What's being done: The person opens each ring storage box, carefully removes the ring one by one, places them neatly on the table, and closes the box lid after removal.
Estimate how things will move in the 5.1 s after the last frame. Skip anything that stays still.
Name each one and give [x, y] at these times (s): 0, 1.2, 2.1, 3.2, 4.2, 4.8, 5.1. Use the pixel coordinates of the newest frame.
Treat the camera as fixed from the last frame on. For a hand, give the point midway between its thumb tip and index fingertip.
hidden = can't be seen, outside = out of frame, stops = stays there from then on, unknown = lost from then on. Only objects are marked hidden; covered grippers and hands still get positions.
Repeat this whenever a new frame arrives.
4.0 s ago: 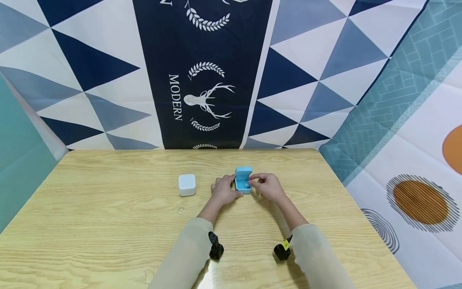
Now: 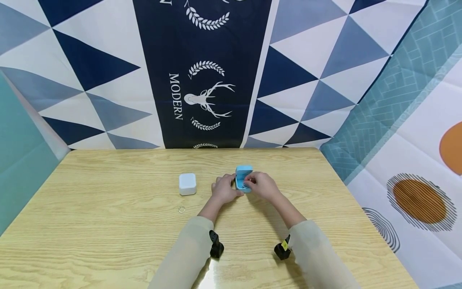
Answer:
thin silver ring: [244, 186] [243, 192] [242, 196] [241, 200] stops
right hand: [252, 183] [251, 190] [248, 195] [247, 199] stops

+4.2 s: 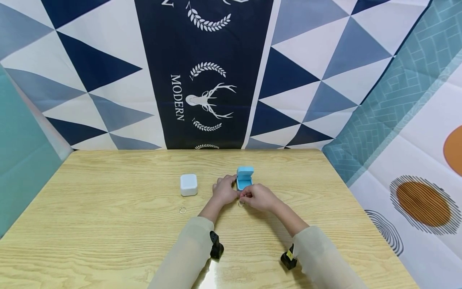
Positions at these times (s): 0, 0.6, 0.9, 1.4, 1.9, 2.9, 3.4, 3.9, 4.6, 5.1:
right hand: [248, 201] [248, 200] [248, 201] [249, 202] [249, 202] [248, 202] [250, 198] [255, 189] [261, 179] [262, 171]

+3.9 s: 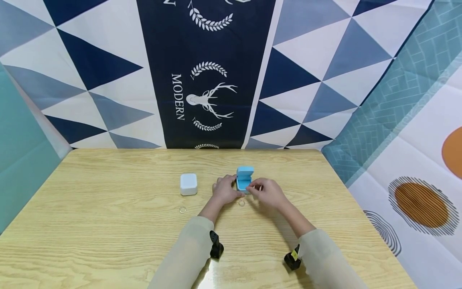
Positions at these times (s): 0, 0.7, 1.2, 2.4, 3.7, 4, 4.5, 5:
right hand: [255, 189] [261, 179] [262, 171] [258, 165] [252, 167] stops

